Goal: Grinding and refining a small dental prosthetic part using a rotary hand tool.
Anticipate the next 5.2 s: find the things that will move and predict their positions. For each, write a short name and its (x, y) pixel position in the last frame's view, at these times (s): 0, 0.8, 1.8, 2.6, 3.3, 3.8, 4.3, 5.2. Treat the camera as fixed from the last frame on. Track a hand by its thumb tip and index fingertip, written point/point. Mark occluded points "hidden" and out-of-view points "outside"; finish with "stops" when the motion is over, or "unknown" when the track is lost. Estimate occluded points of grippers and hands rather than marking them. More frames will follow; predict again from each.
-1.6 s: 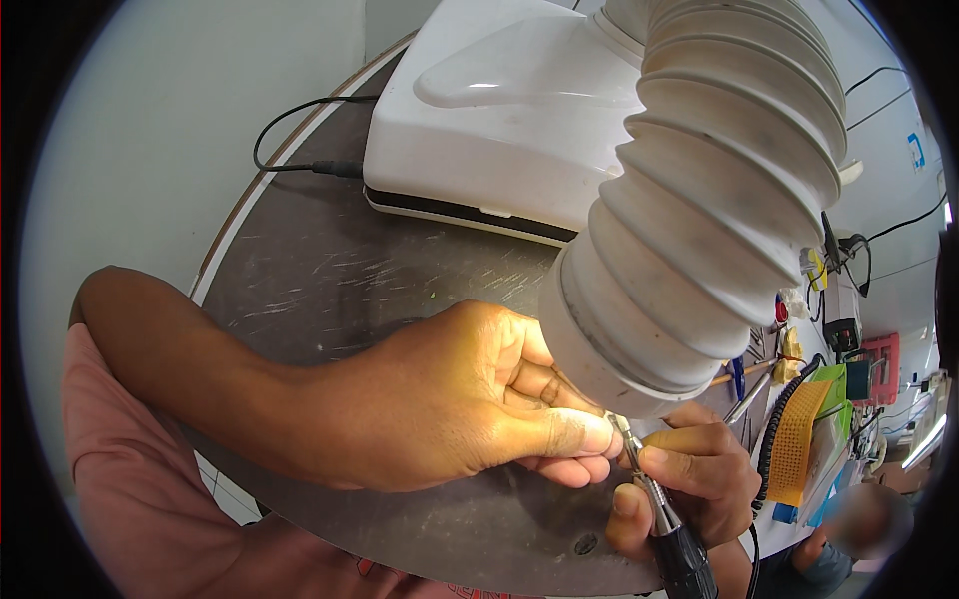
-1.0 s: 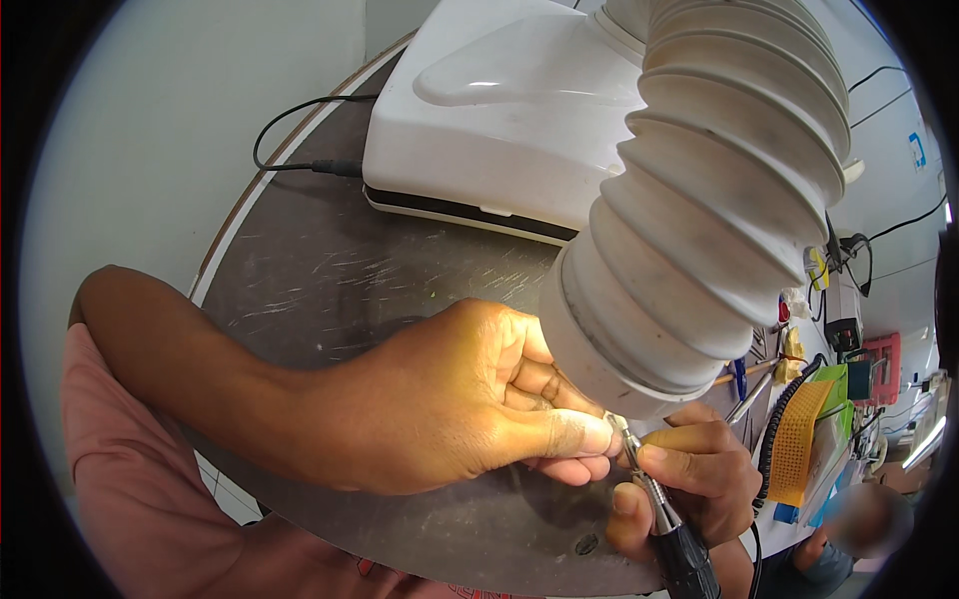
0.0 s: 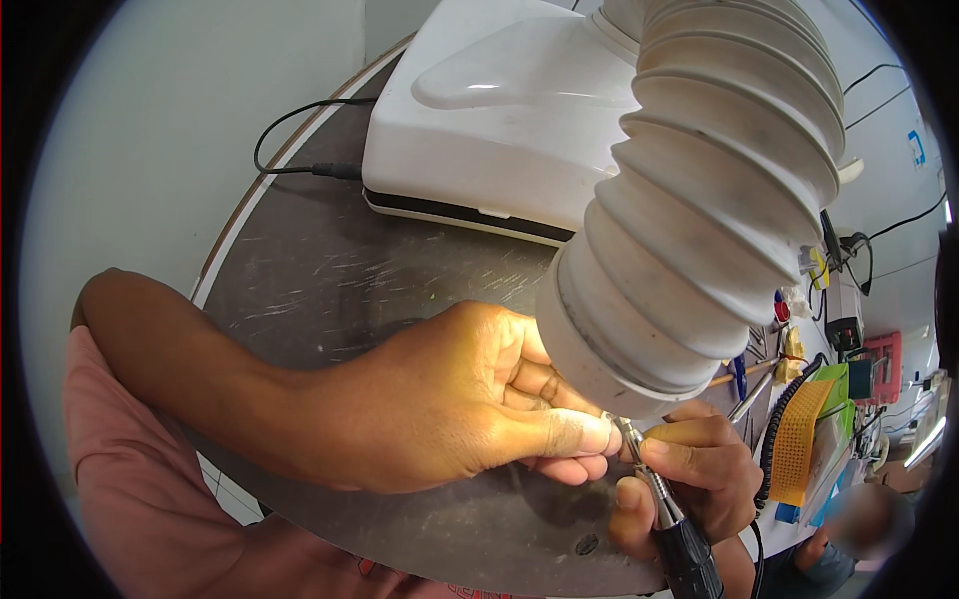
left hand: (608, 434)/(609, 415) (605, 423)/(603, 428) (605, 429)/(612, 425) (606, 429)/(620, 406) (609, 438)/(620, 404) (606, 431)/(624, 413) (614, 437)/(634, 428) (605, 442)/(627, 415)

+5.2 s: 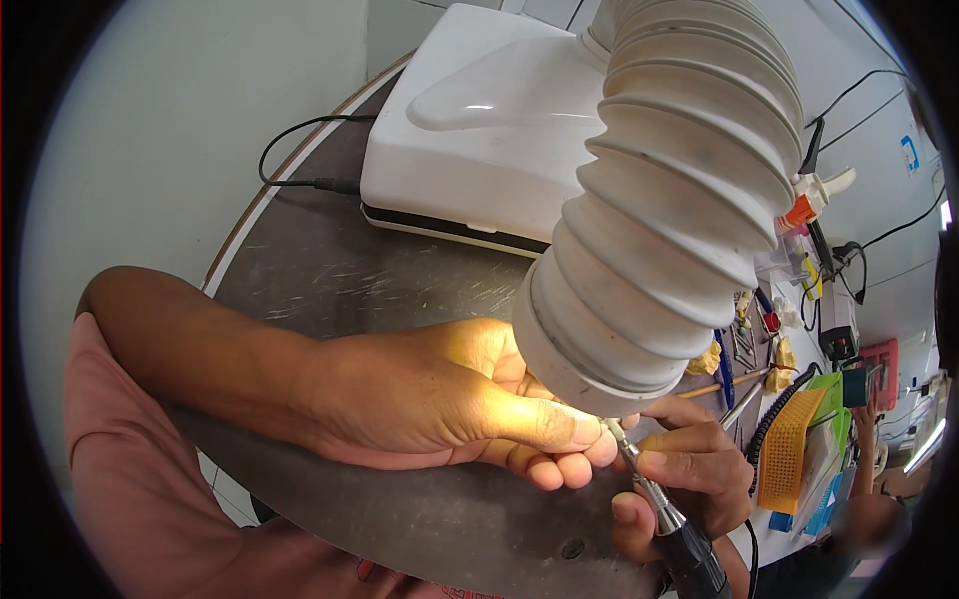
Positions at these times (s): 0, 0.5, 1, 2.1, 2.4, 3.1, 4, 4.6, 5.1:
black and silver rotary handpiece: (671, 530) (658, 546) (649, 540) (659, 523) (659, 526) (677, 502) (684, 495) (680, 513) (686, 496)
left hand: (587, 439)/(612, 417) (604, 417)/(606, 412) (586, 424)/(585, 397) (588, 426)/(591, 418) (588, 434)/(600, 411) (582, 454)/(590, 411) (579, 453)/(582, 415) (577, 454)/(578, 426) (602, 442)/(600, 416)
right hand: (609, 499)/(653, 455) (591, 523)/(636, 485) (583, 517)/(627, 468) (601, 488)/(641, 444) (597, 494)/(643, 448) (604, 441)/(643, 435) (602, 437)/(658, 426) (586, 456)/(638, 444) (612, 435)/(653, 425)

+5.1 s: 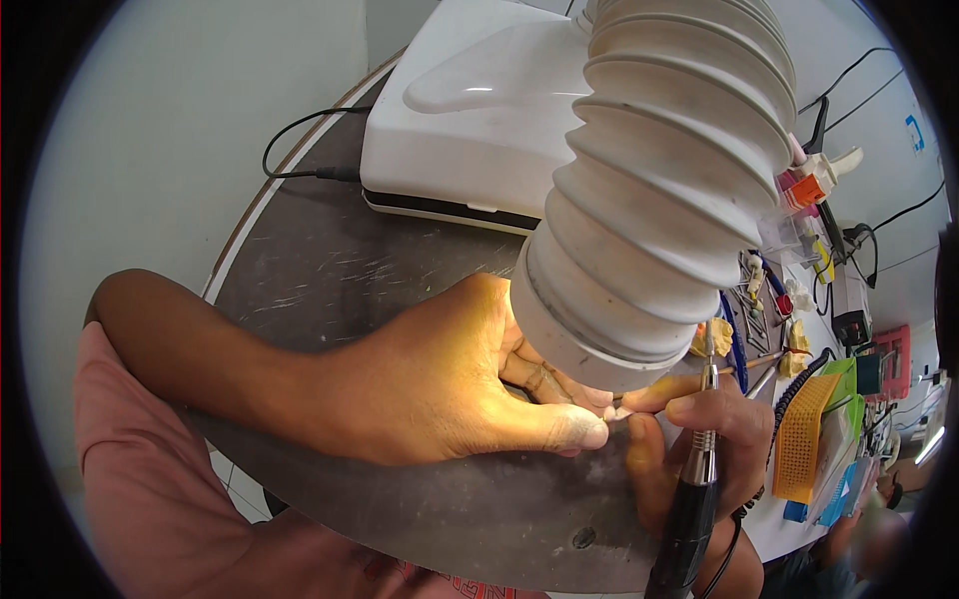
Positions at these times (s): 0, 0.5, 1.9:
black and silver rotary handpiece: (697, 485) (680, 498) (685, 487)
left hand: (609, 428)/(607, 402) (597, 445)/(597, 412) (534, 402)/(569, 361)
right hand: (621, 422)/(662, 411) (611, 438)/(647, 420) (614, 419)/(641, 425)

